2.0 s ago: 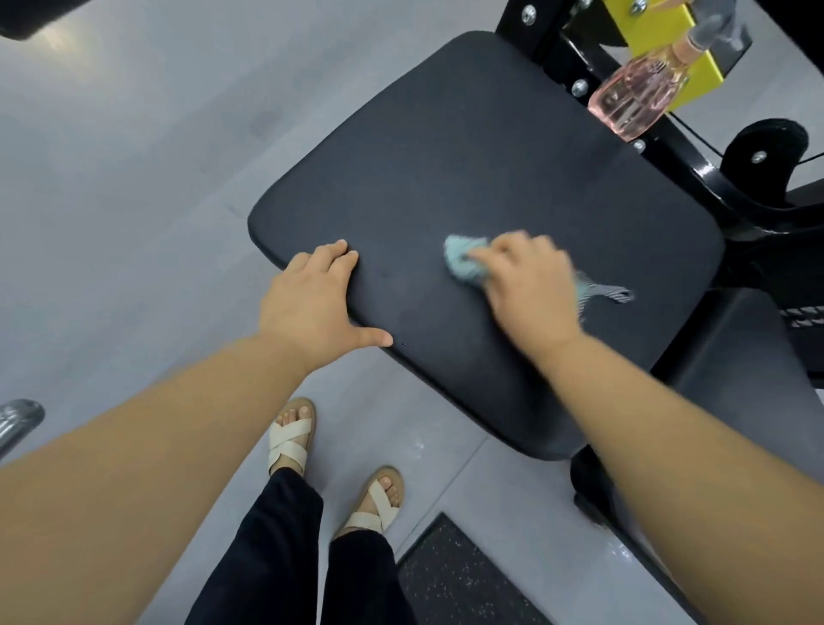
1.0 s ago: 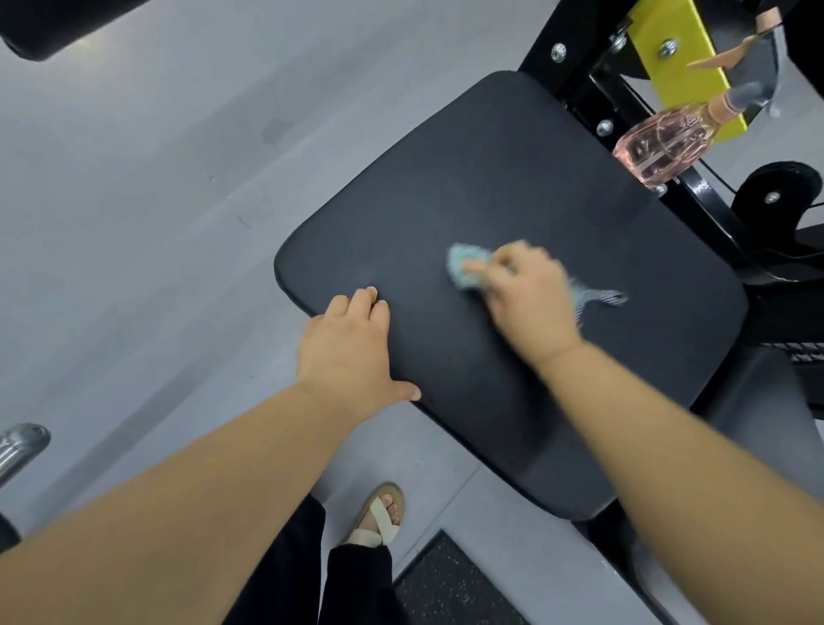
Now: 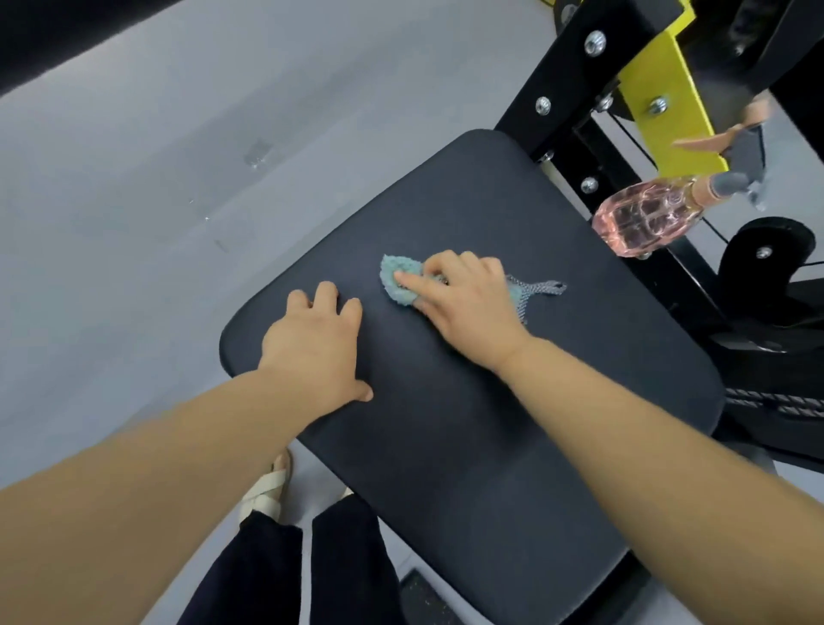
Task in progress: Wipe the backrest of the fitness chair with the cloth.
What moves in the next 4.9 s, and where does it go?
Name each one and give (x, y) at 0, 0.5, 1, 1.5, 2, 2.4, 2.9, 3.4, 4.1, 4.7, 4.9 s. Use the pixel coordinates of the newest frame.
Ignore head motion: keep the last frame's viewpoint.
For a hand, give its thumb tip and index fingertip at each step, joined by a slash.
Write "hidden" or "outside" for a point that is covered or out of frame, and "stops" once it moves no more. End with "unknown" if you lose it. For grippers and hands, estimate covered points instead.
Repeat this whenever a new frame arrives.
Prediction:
teal cleaning cloth: (431, 285) (375, 233) (385, 260) (289, 344) (308, 368) (431, 412) (639, 422) (689, 378) (613, 338) (557, 554) (481, 557)
left hand: (375, 390)/(352, 300) (378, 380)/(357, 283) (373, 369)/(355, 289) (227, 390)/(236, 334) (241, 413)/(250, 362) (298, 446)/(306, 386) (472, 508)/(497, 455) (495, 475)/(487, 425) (486, 469)/(487, 421) (376, 516)/(373, 460) (345, 518)/(356, 452)
right hand: (416, 296)/(401, 279) (351, 250)/(333, 230) (367, 271)/(354, 253) (274, 370)/(252, 335) (295, 396)/(282, 356) (413, 419)/(414, 384) (617, 425)/(630, 396) (683, 384)/(691, 352) (598, 340)/(604, 307) (558, 584)/(554, 536) (492, 584)/(480, 534)

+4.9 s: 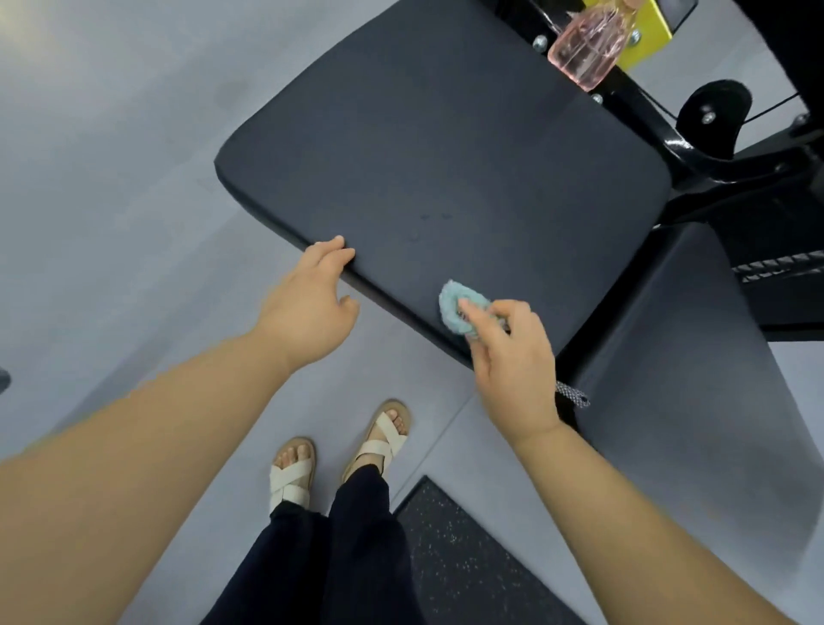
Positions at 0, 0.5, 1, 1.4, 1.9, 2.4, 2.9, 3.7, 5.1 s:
teal cleaning cloth: (469, 313) (378, 280) (452, 330) (362, 281) (290, 242) (286, 230) (229, 186) (312, 71) outside
left hand: (345, 289)/(349, 241) (302, 276)/(327, 249) (341, 282)/(349, 262) (336, 293)/(361, 287) (284, 240)/(297, 240) (307, 227)/(259, 228) (245, 188)/(207, 186) (303, 66)/(308, 86) outside
right hand: (480, 329)/(466, 299) (385, 299)/(368, 280) (435, 335)/(417, 335) (358, 316)/(329, 279) (388, 211)/(379, 192) (383, 213)/(379, 196) (347, 130)/(342, 113) (338, 105)/(341, 101) (444, 50)/(444, 47)

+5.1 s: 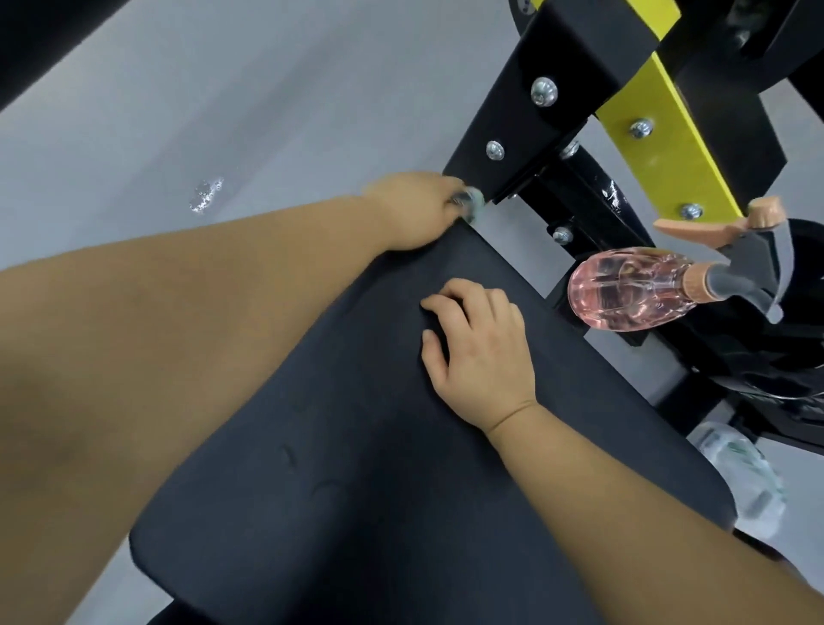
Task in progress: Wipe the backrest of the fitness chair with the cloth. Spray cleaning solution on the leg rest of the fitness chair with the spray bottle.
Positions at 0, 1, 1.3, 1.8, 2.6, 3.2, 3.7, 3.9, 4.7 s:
teal cleaning cloth: (467, 202) (490, 246) (432, 252) (357, 288) (132, 283) outside outside outside outside
pink spray bottle: (650, 286) (642, 285) (640, 291) (619, 310) (278, 370) outside outside outside (42, 124)
black cylindrical leg roller pad: (39, 36) (39, 36) (39, 36) (39, 36) (39, 36) outside outside outside outside
left hand: (461, 195)/(459, 190) (487, 222)/(507, 207) (430, 209)/(437, 186) (405, 299)/(423, 250) (98, 227)/(140, 228) outside outside outside outside
right hand: (430, 326)/(431, 304) (655, 286)/(724, 292) (662, 254)/(666, 270) (624, 234)/(691, 249) (139, 263)/(153, 240) outside outside outside outside

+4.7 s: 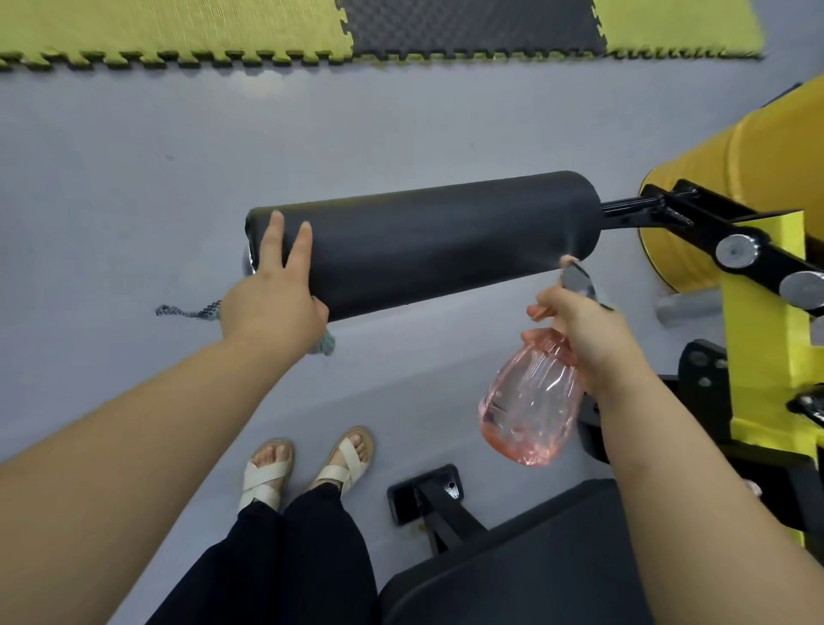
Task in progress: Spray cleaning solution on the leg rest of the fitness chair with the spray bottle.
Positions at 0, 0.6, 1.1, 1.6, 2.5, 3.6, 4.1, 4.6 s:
teal cleaning cloth: (290, 332) (299, 366) (236, 358) (284, 352) (239, 355) (285, 352) (330, 355) (472, 421)
pink spray bottle: (538, 384) (482, 403) (515, 389) (435, 423) (434, 409) (409, 403) (524, 371) (531, 375)
black cylindrical leg roller pad: (425, 245) (424, 243) (424, 244) (425, 243) (426, 245) (426, 244) (426, 240) (636, 319)
left hand: (309, 295)/(298, 218) (310, 319)/(307, 257) (310, 352)/(327, 281) (303, 312)/(300, 238) (312, 352)/(333, 283) (301, 314)/(309, 239) (347, 310)/(352, 255) (532, 419)/(524, 327)
right hand: (537, 297)/(532, 304) (458, 315)/(459, 317) (507, 298)/(507, 302) (403, 329)/(400, 326) (395, 316)/(394, 312) (378, 306)/(381, 309) (538, 282)/(537, 291) (616, 320)/(606, 294)

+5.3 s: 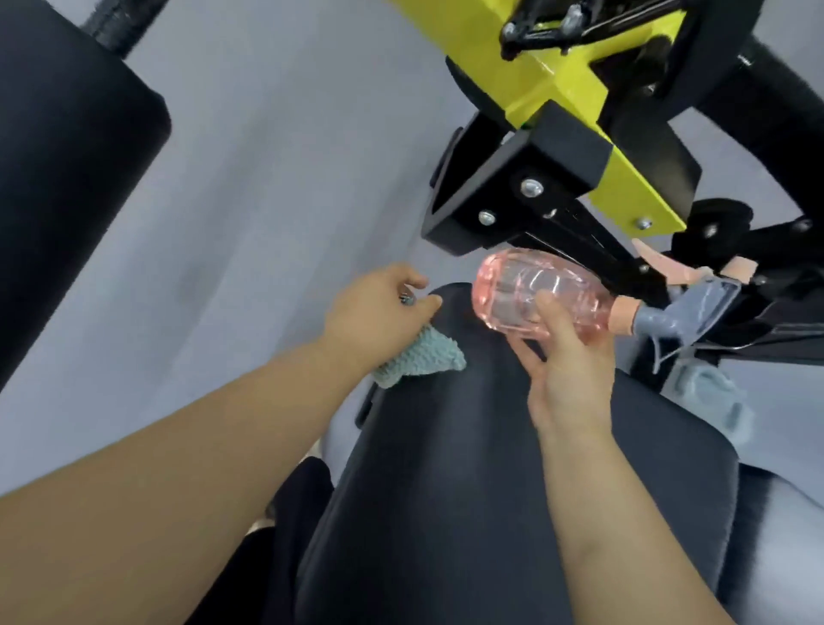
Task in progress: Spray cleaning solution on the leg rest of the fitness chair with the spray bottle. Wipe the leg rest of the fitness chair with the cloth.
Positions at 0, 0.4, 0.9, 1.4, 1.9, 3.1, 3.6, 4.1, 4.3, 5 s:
teal cleaning cloth: (417, 353) (472, 324) (480, 327) (416, 277) outside outside outside outside outside outside
pink spray bottle: (560, 299) (626, 316) (626, 313) (635, 315) (635, 315) hidden hidden hidden hidden hidden
black cylindrical leg roller pad: (62, 167) (62, 167) (62, 167) (62, 167) (62, 167) outside outside outside outside outside
left hand: (442, 295)/(428, 277) (482, 268)/(487, 277) (495, 265)/(498, 271) (376, 201)/(406, 231) outside outside outside outside outside outside
right hand: (535, 295)/(563, 281) (621, 296)/(659, 302) (610, 306)/(674, 322) (399, 264)/(407, 248) outside outside outside outside outside outside

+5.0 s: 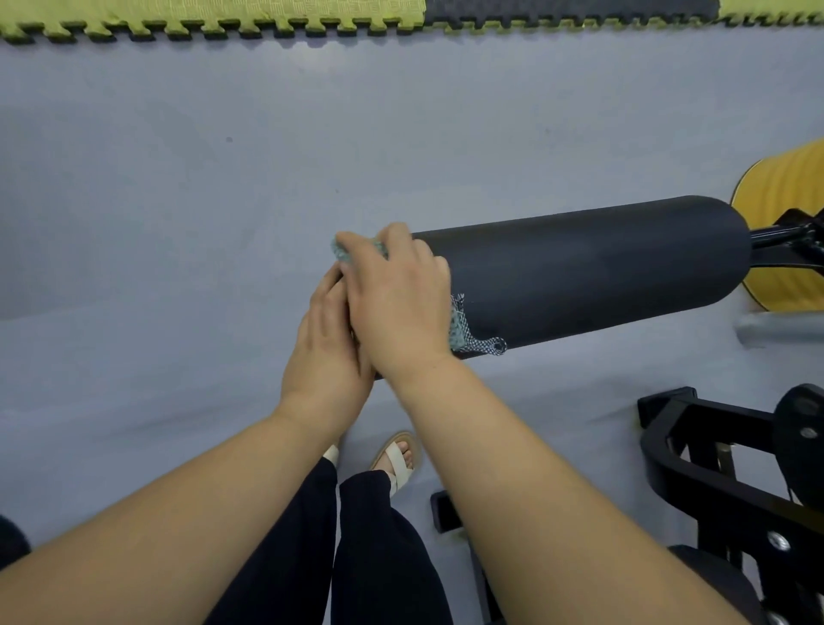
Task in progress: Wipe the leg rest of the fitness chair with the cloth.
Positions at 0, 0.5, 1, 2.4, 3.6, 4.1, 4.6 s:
teal cleaning cloth: (406, 290) (456, 271) (553, 238) (482, 257) (574, 239) (505, 252) (396, 294)
left hand: (381, 322)/(351, 262) (389, 324)/(363, 283) (400, 346)/(355, 244) (399, 366)/(358, 264) (374, 284)/(350, 226) (387, 348)/(352, 251) (386, 361)/(353, 281)
right hand: (348, 264)/(342, 246) (426, 251)/(425, 245) (561, 224)/(564, 216) (471, 242)/(466, 229) (576, 223)/(572, 208) (504, 259)/(498, 242) (351, 284)/(337, 259)

